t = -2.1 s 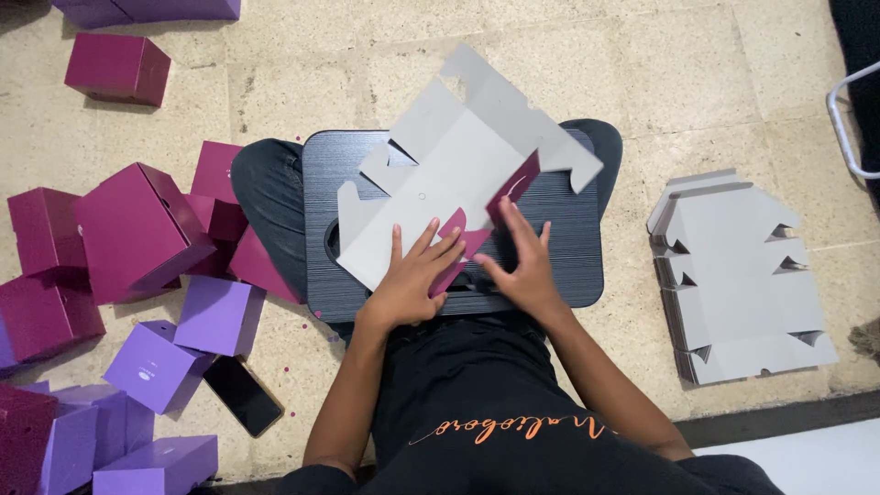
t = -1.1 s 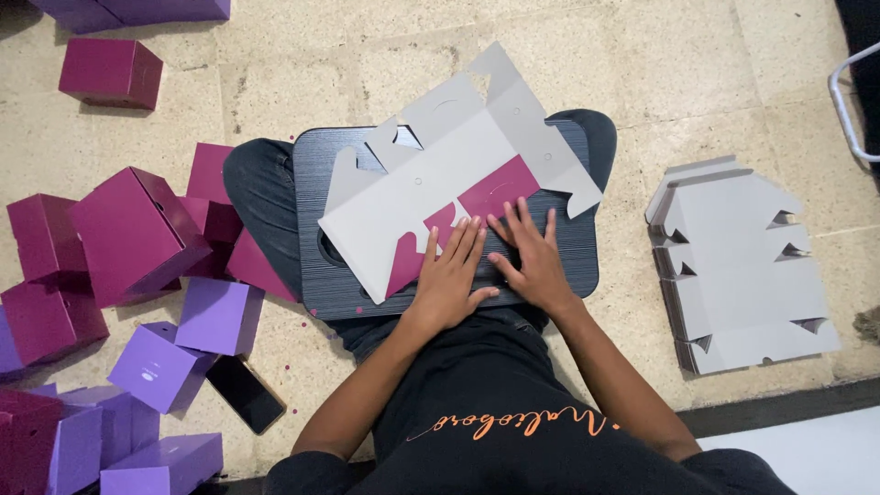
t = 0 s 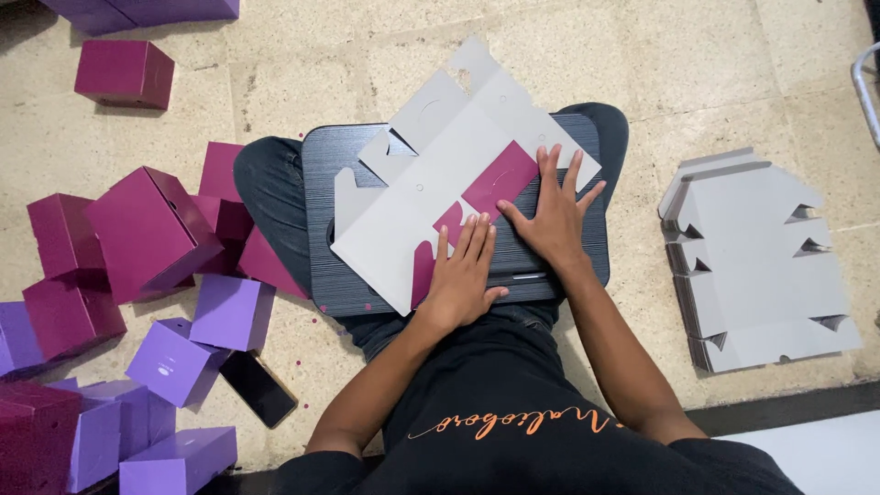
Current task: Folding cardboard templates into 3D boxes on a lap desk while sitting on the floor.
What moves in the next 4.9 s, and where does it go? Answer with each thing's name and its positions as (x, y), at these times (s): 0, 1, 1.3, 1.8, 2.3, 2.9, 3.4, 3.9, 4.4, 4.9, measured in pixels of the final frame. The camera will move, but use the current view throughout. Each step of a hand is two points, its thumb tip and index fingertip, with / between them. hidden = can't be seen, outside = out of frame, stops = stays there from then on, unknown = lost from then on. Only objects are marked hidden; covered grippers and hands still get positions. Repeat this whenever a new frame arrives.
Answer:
grey and magenta cardboard box template: (448, 177) (449, 178) (447, 178) (430, 164) (406, 174) (396, 177) stops
left hand: (508, 291)/(494, 228) (505, 248)/(493, 217) (492, 231)/(500, 199) (460, 233)/(485, 196) (459, 215)/(452, 204) (464, 226)/(490, 209) (496, 227)/(490, 211) (491, 220)/(493, 202) stops
right hand: (496, 204)/(548, 148) (522, 190)/(549, 159) (522, 189)/(544, 164) (547, 186)/(550, 177) (532, 224)/(510, 212) (508, 235)/(497, 213) (510, 210)/(522, 179) (497, 218)/(509, 198) (515, 217)/(506, 197) (518, 220)/(505, 198)

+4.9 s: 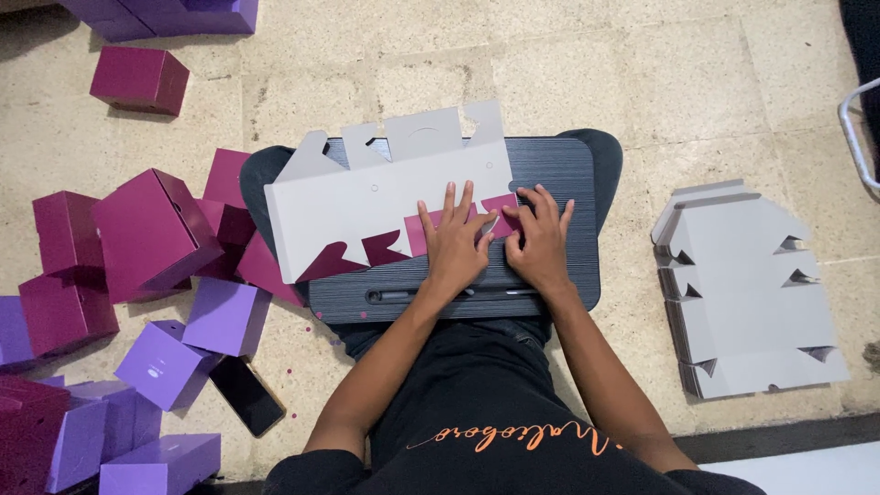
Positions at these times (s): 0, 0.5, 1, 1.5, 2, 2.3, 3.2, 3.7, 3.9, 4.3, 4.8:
grey and magenta cardboard box template: (399, 191) (397, 191) (396, 192) (397, 190) (391, 224) (392, 220) (396, 217) (392, 218) stops
left hand: (491, 236)/(495, 216) (491, 236)/(494, 217) (490, 237)/(494, 216) (491, 235)/(496, 218) (491, 191)/(492, 165) (491, 182)/(496, 147) (489, 178)/(494, 148) (488, 175)/(492, 140) (485, 174)/(493, 141) (485, 175)/(492, 142) (493, 174)/(504, 141)
right hand: (517, 237)/(505, 215) (521, 237)/(502, 213) (520, 236)/(501, 214) (519, 231)/(502, 211) (513, 170)/(518, 157) (511, 171)/(510, 160) (473, 222)/(486, 190) (457, 226)/(483, 178) (443, 250)/(472, 204) (419, 304)/(442, 248) (416, 314)/(429, 256)

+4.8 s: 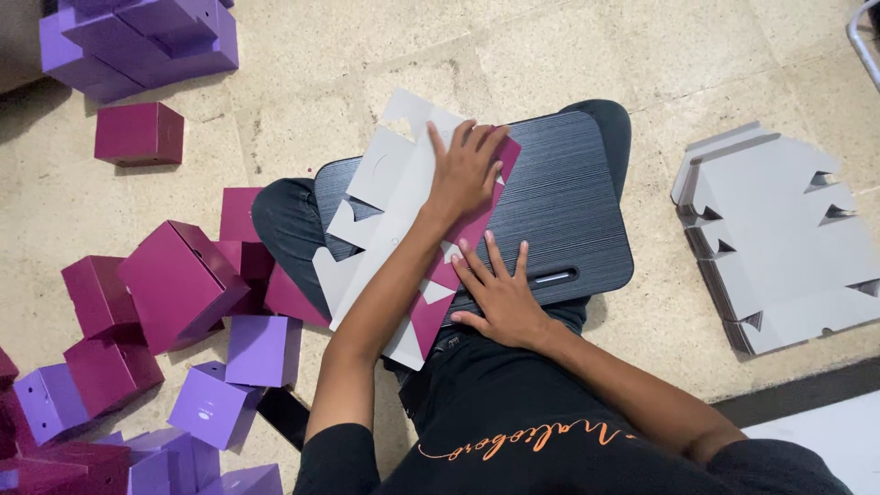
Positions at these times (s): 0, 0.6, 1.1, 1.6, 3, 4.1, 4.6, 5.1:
grey and magenta cardboard box template: (407, 228) (410, 218) (412, 200) (411, 197) (413, 199) (425, 213) (461, 157) (463, 144)
left hand: (502, 164)/(508, 129) (514, 143)/(526, 125) (505, 170)/(515, 142) (505, 167)/(510, 139) (503, 171)/(512, 145) (511, 262)/(517, 203) (487, 228)/(500, 195) (473, 237)/(458, 200)
right hand: (450, 318)/(453, 258) (446, 308)/(450, 254) (435, 289)/(450, 232) (430, 321)/(428, 272) (469, 282)/(466, 236) (515, 275)/(520, 227) (476, 298)/(477, 256) (496, 251)/(498, 234)

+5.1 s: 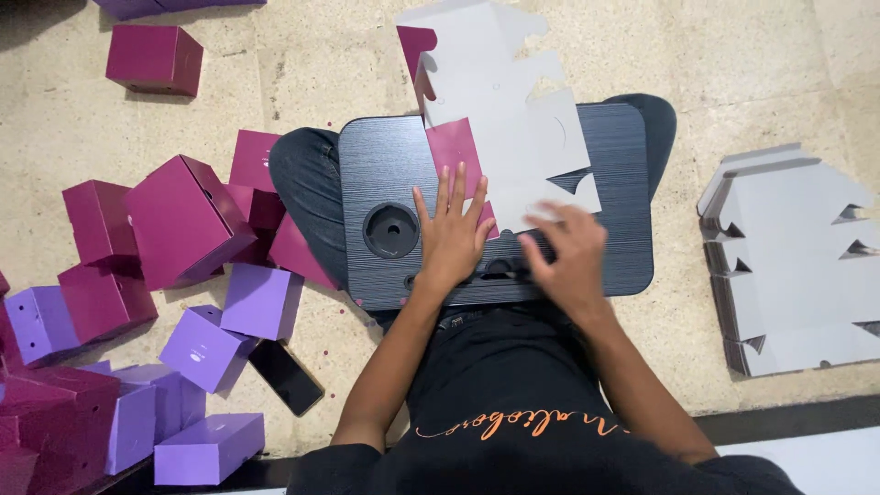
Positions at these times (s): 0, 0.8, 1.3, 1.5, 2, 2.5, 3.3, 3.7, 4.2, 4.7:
grey and magenta cardboard box template: (502, 121) (514, 121) (517, 122) (517, 123) (522, 123) (553, 134) (550, 130) (549, 131) (553, 128) (574, 126)
left hand: (496, 220)/(487, 179) (501, 221)/(499, 175) (524, 227)/(505, 177) (524, 227)/(505, 176) (523, 227)/(508, 178) (527, 243)/(523, 190) (524, 246)/(538, 207) (526, 246)/(539, 213) (524, 237)/(535, 209) (540, 206)/(549, 162)
right hand: (520, 238)/(526, 221) (519, 262)/(524, 228) (503, 278)/(531, 217) (498, 255)/(537, 192) (494, 302)/(525, 235) (568, 251)/(622, 198) (511, 276)/(544, 208) (519, 261)/(565, 168) (522, 252)/(564, 161) (521, 244)/(552, 180)

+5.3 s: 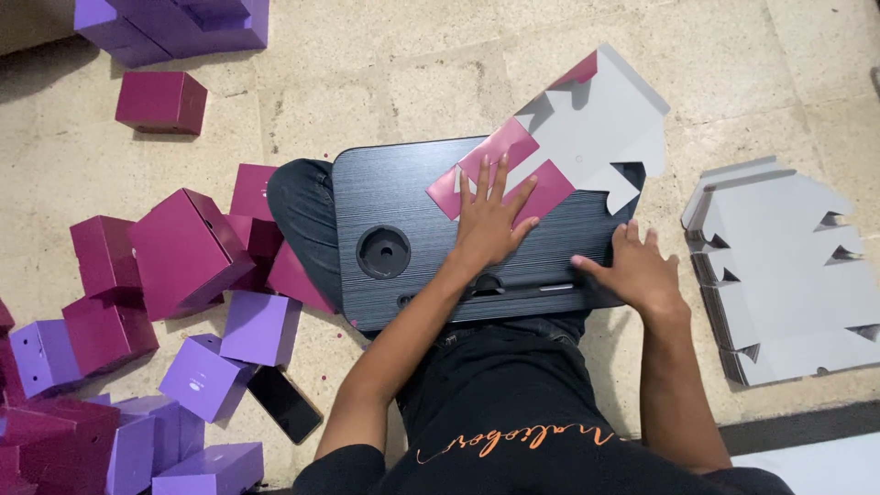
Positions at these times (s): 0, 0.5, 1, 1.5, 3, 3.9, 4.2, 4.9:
grey and magenta cardboard box template: (557, 144) (566, 160) (560, 161) (555, 166) (516, 173) (508, 165) stops
left hand: (538, 220)/(535, 177) (527, 234)/(532, 193) (526, 236)/(531, 196) (512, 240)/(518, 196) (493, 250)/(492, 204) (502, 246)/(494, 200) stops
right hand: (569, 259)/(615, 228) (538, 243)/(579, 190) (527, 241)/(583, 179) (533, 265)/(563, 208) (557, 190)/(619, 162) (547, 186)/(608, 122) (549, 182)/(583, 153) (545, 186)/(603, 121)

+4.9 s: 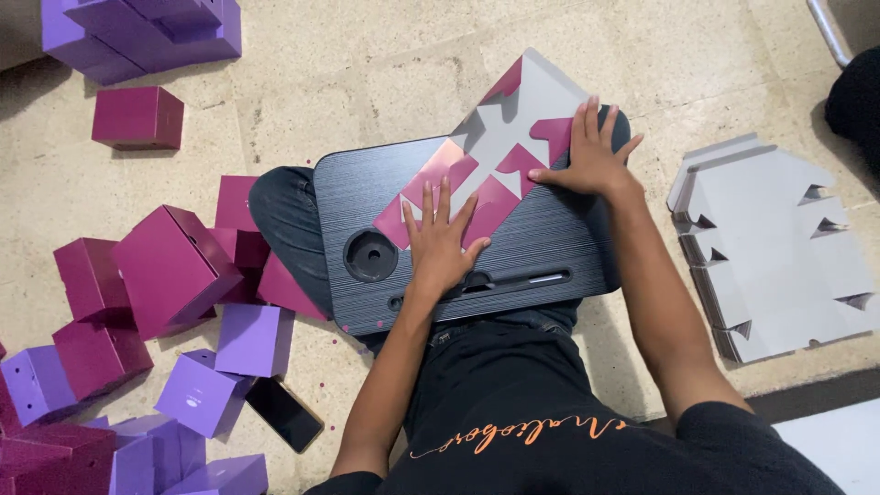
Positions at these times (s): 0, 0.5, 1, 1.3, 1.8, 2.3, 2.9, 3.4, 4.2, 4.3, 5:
grey and magenta cardboard box template: (485, 162) (483, 156) (479, 158) (486, 156) (481, 155) (474, 152) (461, 150) (461, 154) (480, 209) (467, 215) (436, 225)
left hand: (489, 242)/(476, 195) (492, 238)/(478, 194) (490, 233)/(478, 191) (490, 233)/(480, 191) (488, 236)/(479, 195) (481, 232)/(483, 196) (474, 258)/(473, 220) (484, 270)/(472, 221) (383, 281)/(419, 261) (370, 274)/(404, 258) (551, 293)/(566, 260)
right hand: (527, 178)/(582, 110) (531, 172)/(551, 143) (516, 181)/(529, 143) (487, 207)/(522, 161) (486, 221)/(505, 180) (480, 225)/(494, 173) (472, 250)/(481, 192) (476, 254)/(473, 214) (537, 235)/(589, 168) (525, 247)/(571, 176) (515, 236)/(561, 181)

